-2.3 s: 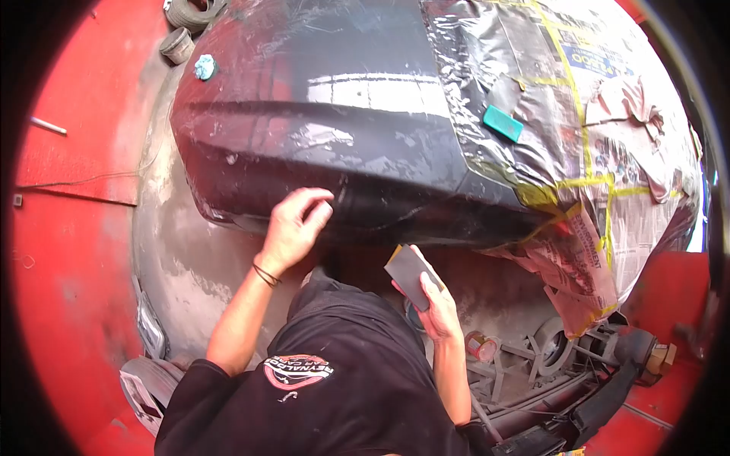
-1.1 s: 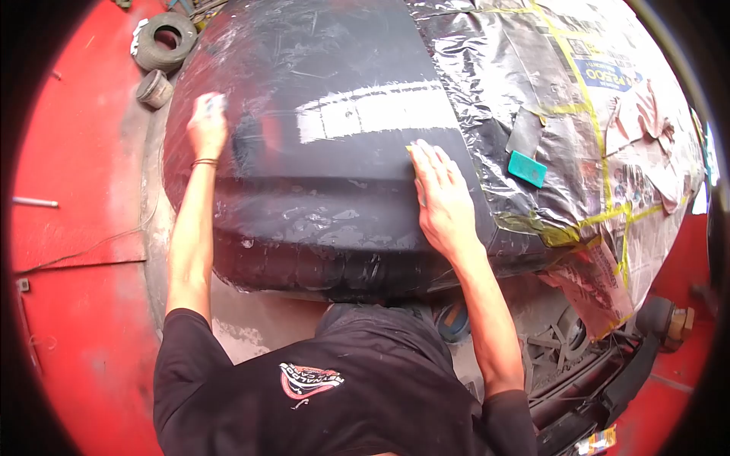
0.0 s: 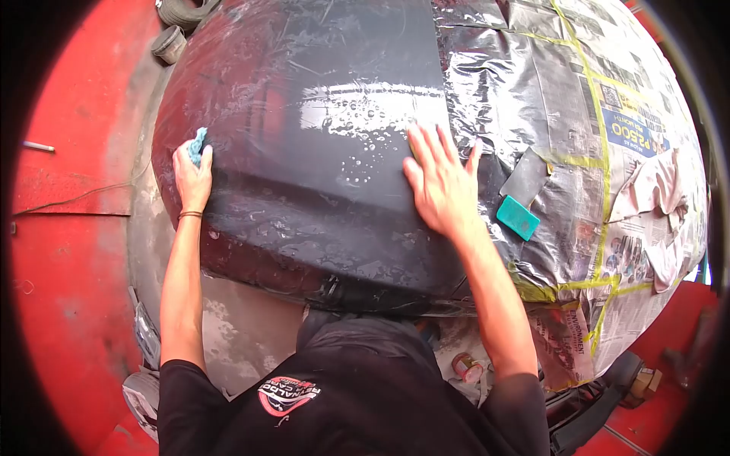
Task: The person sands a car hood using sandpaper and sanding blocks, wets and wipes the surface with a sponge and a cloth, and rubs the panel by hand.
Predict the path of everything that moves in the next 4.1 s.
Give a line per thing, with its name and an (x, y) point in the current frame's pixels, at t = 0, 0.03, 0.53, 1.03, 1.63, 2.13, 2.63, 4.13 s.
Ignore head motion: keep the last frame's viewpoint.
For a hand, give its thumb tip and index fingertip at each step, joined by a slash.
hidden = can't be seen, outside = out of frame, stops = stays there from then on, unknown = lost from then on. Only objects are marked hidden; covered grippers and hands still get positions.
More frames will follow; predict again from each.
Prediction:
light blue cloth: (197, 146) (196, 150) (251, 112) (239, 115) (230, 119) stops
teal sanding block: (518, 218) (518, 218) (518, 218) (518, 218) (518, 218) (518, 218) (518, 218) (412, 46)
folded gray sandpaper with yellow backing: hidden hidden (425, 196) (444, 305) (453, 298) (459, 302) (457, 296) (437, 281)
left hand: (210, 146)/(194, 141) (207, 152)/(192, 147) (280, 128)/(269, 109) (382, 163)/(379, 130) (406, 192)/(410, 165) (419, 219)/(426, 192) (310, 125)/(306, 102) (406, 56)/(416, 46)
right hand: (407, 167)/(415, 131) (407, 152)/(415, 118) (414, 219)/(424, 175) (442, 316)/(455, 280) (451, 310)/(468, 272) (466, 316)/(475, 284) (464, 308)/(471, 280) (448, 293)/(439, 263)

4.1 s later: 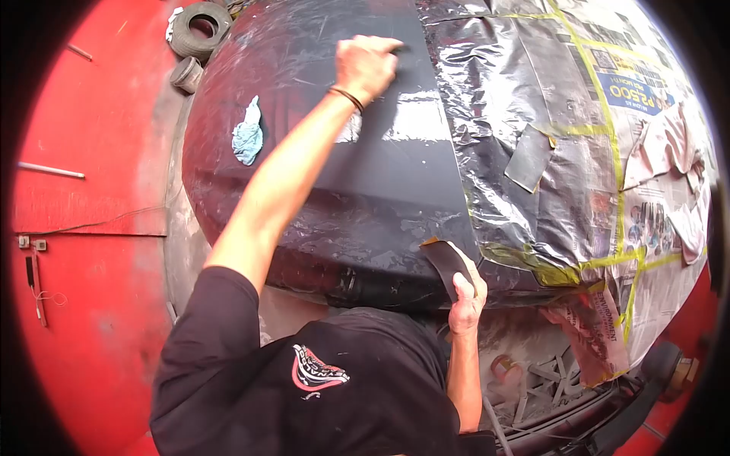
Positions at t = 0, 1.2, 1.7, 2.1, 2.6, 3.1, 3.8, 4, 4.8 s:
teal sanding block: (398, 48) (352, 49) (378, 127) (297, 148) (255, 130) stops
folded gray sandpaper with yellow backing: (447, 266) (458, 266) (461, 266) (454, 244) (354, 158) (369, 130) (354, 150) (354, 150) (364, 159)
left hand: (393, 57)/(401, 47) (346, 54)/(353, 49) (366, 130)/(377, 120) (297, 155)/(290, 151) (253, 126)/(245, 119) stops
right hand: (458, 277)/(449, 248) (470, 275)/(466, 252) (473, 276)/(469, 254) (461, 253)/(449, 232) (352, 180)/(353, 145) (367, 151)/(369, 119) (377, 166)/(353, 131) (375, 162)/(353, 135) (371, 176)/(363, 138)

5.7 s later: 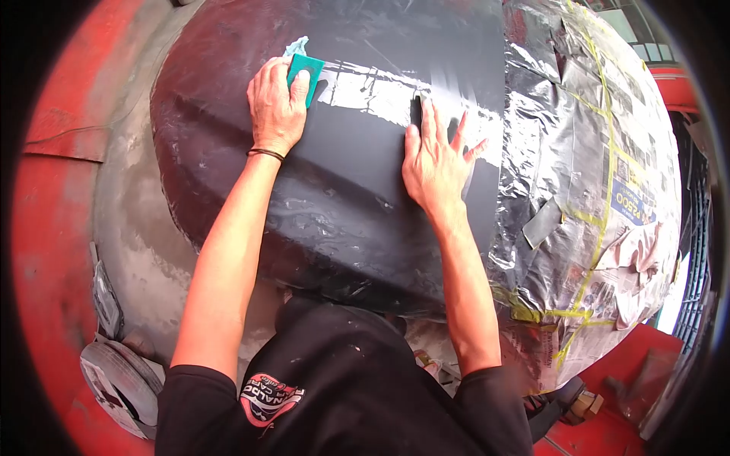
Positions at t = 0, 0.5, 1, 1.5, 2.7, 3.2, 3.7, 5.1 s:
folded gray sandpaper with yellow backing: (419, 116) (418, 116) (423, 123) (431, 122) (419, 117) (417, 116) (408, 116) (416, 135)
right hand: (410, 136)/(427, 104) (411, 135)/(429, 104) (430, 148)/(429, 112) (438, 146)/(439, 109) (405, 139)/(429, 107) (408, 137)/(428, 106) (396, 139)/(417, 108) (402, 154)/(425, 124)

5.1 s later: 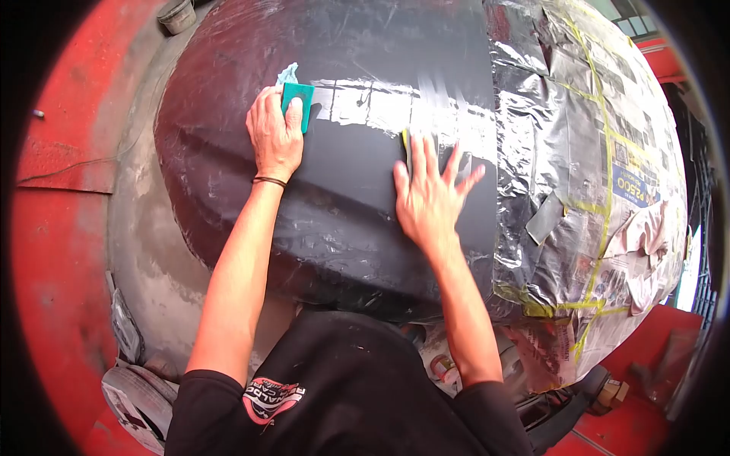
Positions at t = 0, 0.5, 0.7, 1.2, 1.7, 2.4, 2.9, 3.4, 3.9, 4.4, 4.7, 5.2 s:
folded gray sandpaper with yellow backing: (409, 148) (412, 136) (414, 120) (425, 115) (415, 130) (440, 162) (413, 159) (417, 114) (410, 144) (467, 167) (456, 180) (444, 152)
right hand: (399, 168)/(418, 136) (407, 162)/(421, 128) (413, 140)/(425, 109) (424, 134)/(437, 106) (406, 146)/(421, 118) (430, 178)/(450, 149) (406, 180)/(424, 149) (413, 132)/(425, 103) (408, 168)/(416, 133) (455, 184)/(474, 157) (444, 200)/(461, 168) (428, 167)/(450, 138)

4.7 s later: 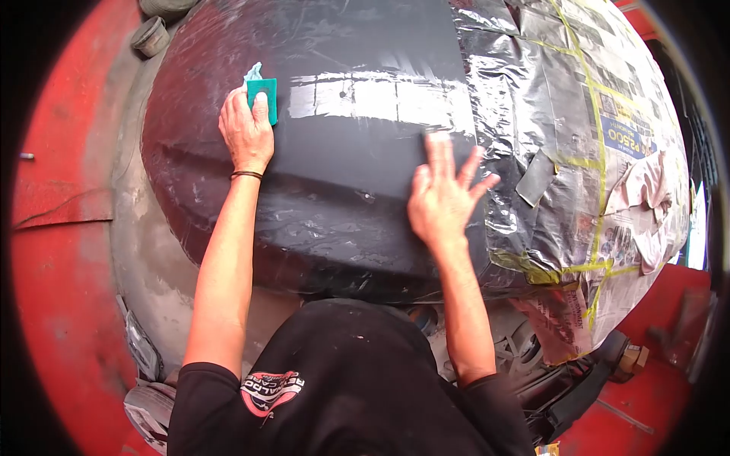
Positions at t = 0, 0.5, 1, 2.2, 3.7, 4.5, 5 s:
folded gray sandpaper with yellow backing: (431, 148) (415, 122) (411, 126) (478, 231) (473, 264) (424, 220) (366, 186)
left hand: (262, 94)/(247, 88) (261, 93)/(247, 88) (262, 93)/(248, 88) (277, 359)/(281, 348) outside outside (394, 349)/(415, 308)
right hand: (422, 170)/(435, 135) (401, 139)/(419, 108) (412, 150)/(421, 117) (476, 247)/(469, 228) (471, 281)/(482, 243) (416, 238)/(425, 204) (369, 211)/(373, 172)

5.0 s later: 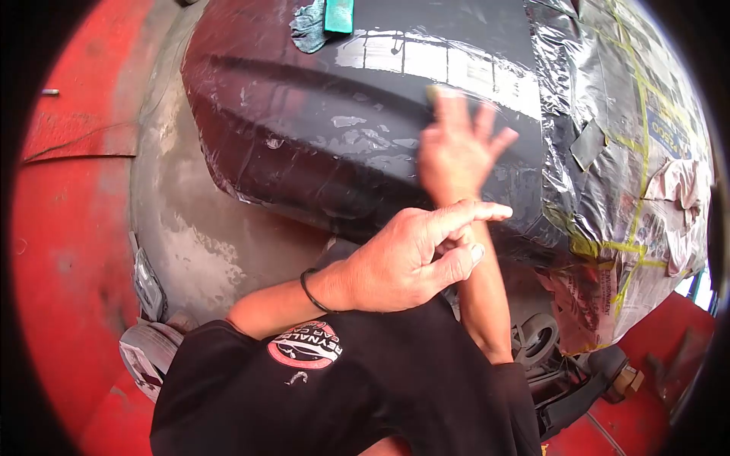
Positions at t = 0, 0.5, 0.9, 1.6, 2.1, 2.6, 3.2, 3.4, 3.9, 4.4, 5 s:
folded gray sandpaper with yellow backing: (438, 103) (519, 145) (478, 120) (448, 103) (434, 120) (473, 70) (429, 103) (454, 104) (445, 102) (456, 114) (465, 123)
left hand: (476, 253)/(498, 210) (416, 277)/(487, 292) (512, 401)/(572, 403) (330, 104)/(324, 75) (429, 117)/(447, 115) (459, 81)/(475, 61) (403, 97)/(446, 101) (420, 95)/(466, 102) (419, 81)/(462, 97) (429, 100)/(468, 113) (436, 117)/(476, 129)
right hand: (437, 128)/(446, 91) (508, 163)/(520, 131) (473, 149)/(479, 110) (437, 137)/(451, 94) (406, 169)/(435, 122) (540, 187)/(562, 172) (530, 181)/(556, 169) (530, 181)/(555, 168) (531, 184)/(556, 173) stops

